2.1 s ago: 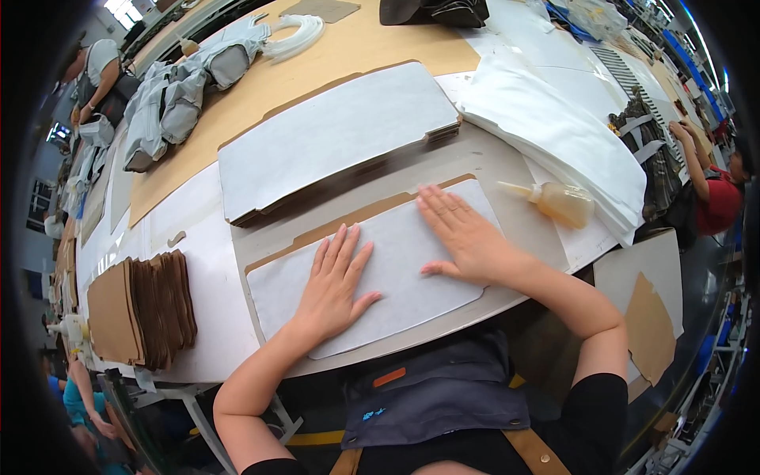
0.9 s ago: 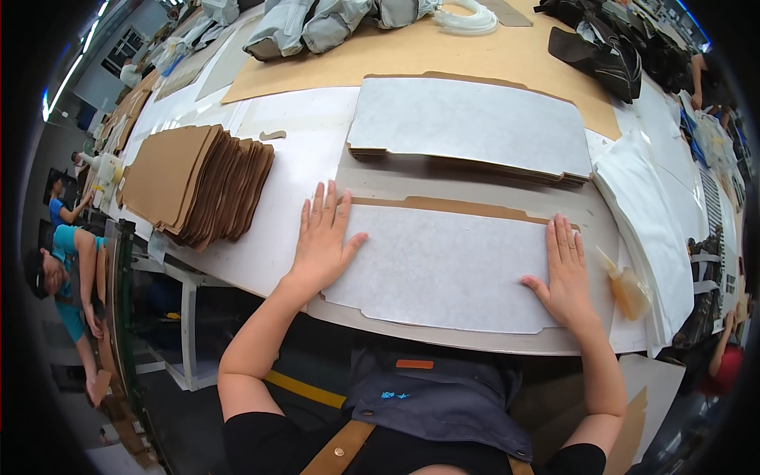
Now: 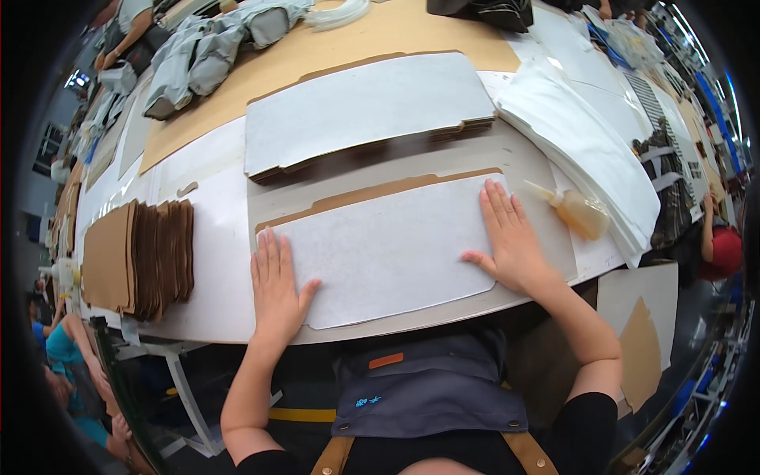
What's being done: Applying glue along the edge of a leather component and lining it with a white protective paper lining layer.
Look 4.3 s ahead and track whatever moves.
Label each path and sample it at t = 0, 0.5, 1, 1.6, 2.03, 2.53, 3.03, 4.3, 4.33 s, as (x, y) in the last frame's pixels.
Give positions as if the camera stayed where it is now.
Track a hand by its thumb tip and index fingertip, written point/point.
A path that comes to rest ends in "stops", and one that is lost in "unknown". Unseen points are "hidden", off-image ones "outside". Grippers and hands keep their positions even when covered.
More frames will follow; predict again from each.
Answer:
brown leather panel with white lining: (386, 252) (386, 252) (386, 252) (386, 252) (390, 253) (387, 252) (379, 246) (364, 108) (363, 109)
left hand: (323, 281)/(293, 236) (277, 299)/(251, 267) (311, 305)/(282, 266) (247, 218)/(252, 206) (239, 218)/(245, 209) (250, 220)/(251, 213) (248, 221)/(252, 228) (248, 131)/(249, 145) (249, 131)/(249, 146)
right hand: (463, 253)/(485, 191) (493, 266)/(510, 216) (481, 288)/(485, 237) (410, 187)/(409, 182) (403, 183)/(405, 181) (403, 179)/(409, 177) (491, 172)/(491, 163) (470, 81)/(481, 91) (470, 81)/(481, 92)

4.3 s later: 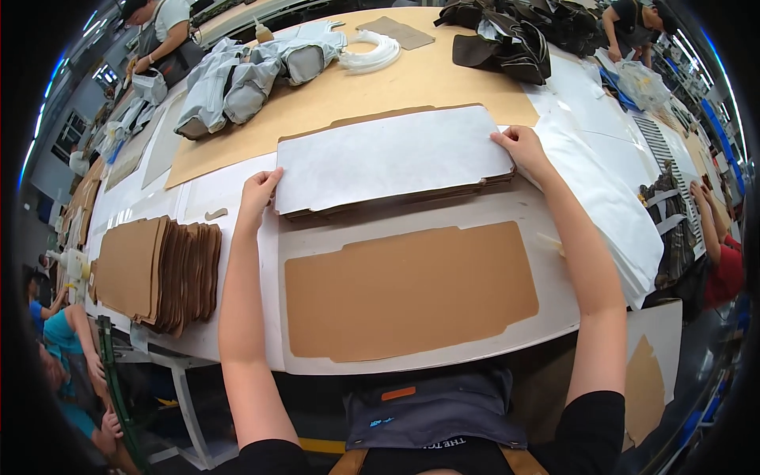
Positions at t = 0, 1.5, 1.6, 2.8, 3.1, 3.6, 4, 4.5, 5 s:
glue squeeze bottle: hidden hidden hidden (580, 255) (571, 258) (568, 259) (568, 258) (565, 260) (532, 265)
left hand: (282, 167)/(281, 181) (284, 170)/(281, 179) (281, 172)/(278, 179) (250, 212)/(252, 217) stops
right hand: (491, 135)/(501, 145) (501, 140)/(513, 140) (505, 140)/(517, 139) (591, 262)/(609, 238) (579, 267)/(604, 245) (574, 267)/(599, 247) (573, 268)/(598, 248) (570, 268)/(595, 250) (539, 276)/(571, 251)

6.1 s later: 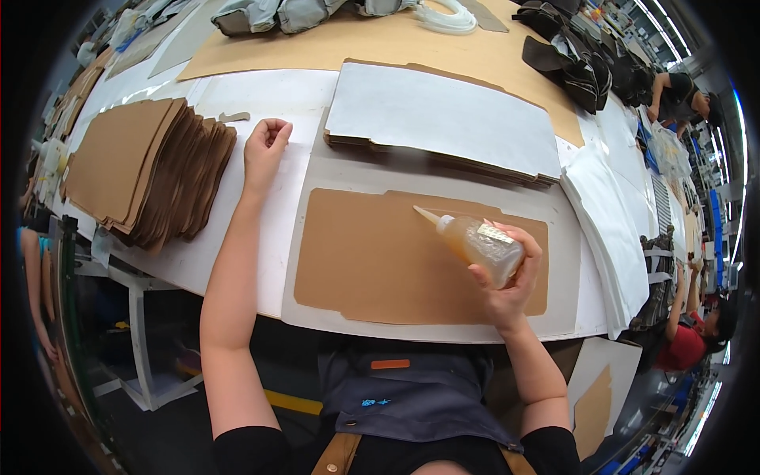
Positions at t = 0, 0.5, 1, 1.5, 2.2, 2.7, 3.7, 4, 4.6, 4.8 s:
glue squeeze bottle: (480, 246) (434, 232) (384, 215) (378, 207) (375, 283) (593, 220) (600, 234) (600, 248) (599, 294) (594, 321)
right hand: (467, 266)/(509, 232) (423, 256)/(462, 211) (377, 241)/(405, 188) (379, 232)/(396, 172) (395, 304)/(395, 236) (624, 227)/(603, 206) (617, 237)/(620, 213) (618, 250)/(617, 224) (620, 300)/(614, 268) (615, 331)/(609, 303)

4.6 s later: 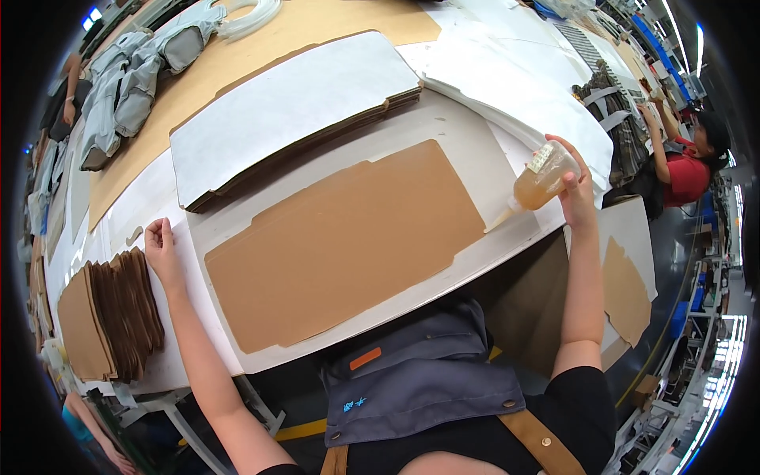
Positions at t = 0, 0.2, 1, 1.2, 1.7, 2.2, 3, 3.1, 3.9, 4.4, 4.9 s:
glue squeeze bottle: (543, 178) (557, 209) (539, 271) (528, 278) (507, 302) (452, 331) (361, 359) (355, 359) (295, 366) (432, 170) (553, 180)
left hand: (165, 220)/(167, 222) (164, 221)/(166, 223) (164, 219)/(165, 220) (164, 219)/(166, 220) (164, 218)/(166, 219) (167, 215)/(168, 217) (174, 210)/(173, 212) (175, 209)/(174, 211) (177, 208)/(177, 210) (176, 205)/(176, 206) (167, 218)/(169, 221)
right hand: (569, 175)/(549, 139) (585, 211)/(566, 178) (552, 292)/(575, 251) (542, 302)/(567, 255) (517, 337)/(548, 277) (453, 373)/(500, 308) (388, 398)/(399, 336) (381, 398)/(392, 337) (320, 403)/(309, 345) (499, 153)/(451, 138) (583, 188)/(563, 173)

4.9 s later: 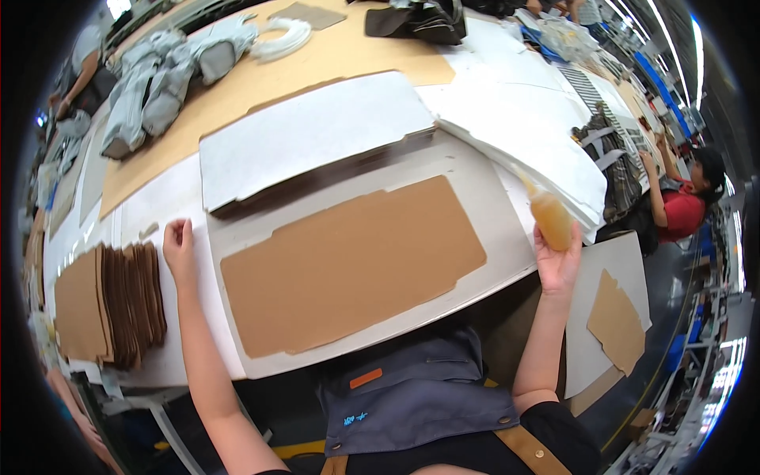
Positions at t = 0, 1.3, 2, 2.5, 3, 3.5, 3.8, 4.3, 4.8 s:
glue squeeze bottle: (550, 217) (533, 213) stops
stack of white lining sheets: (534, 137) (518, 150) (538, 149) (538, 149) (544, 150) (548, 153) (541, 153) (530, 152) (551, 154)
left hand: (187, 221)/(188, 224) (270, 129)/(276, 140) (521, 116)/(531, 98) (519, 107)/(516, 96) (527, 117)/(543, 108) (538, 132)/(548, 128) (513, 119)/(516, 114) (451, 82)/(450, 76) (515, 120)/(535, 102)
right hand: (578, 224)/(560, 212) (543, 138)/(546, 138) (547, 142)/(559, 135) (559, 139)/(568, 139) (566, 143)/(563, 121) (565, 143)/(566, 143) (561, 146)/(564, 146) (584, 168)/(589, 166) (598, 174)/(600, 172)

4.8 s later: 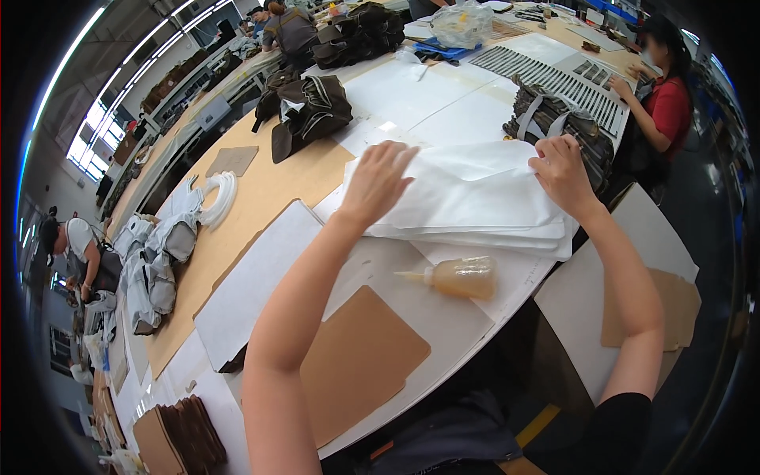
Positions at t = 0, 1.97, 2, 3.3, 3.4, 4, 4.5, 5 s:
single white lining sheet: hidden (456, 174) (456, 174) (434, 185) (417, 192) (206, 169) (100, 264) (119, 290)
left hand: (413, 178)/(419, 147) (339, 201)/(355, 177) (337, 196)/(348, 173) (356, 202)/(348, 191) (335, 205)/(327, 198) (123, 128)/(123, 122) unknown
right hand: (540, 169)/(541, 167) (584, 184)/(586, 183) (580, 176)/(581, 175) (457, 165)/(456, 163) (466, 162)/(464, 162) (467, 176)/(465, 167) (299, 321)/(292, 276) (268, 299)/(275, 292)

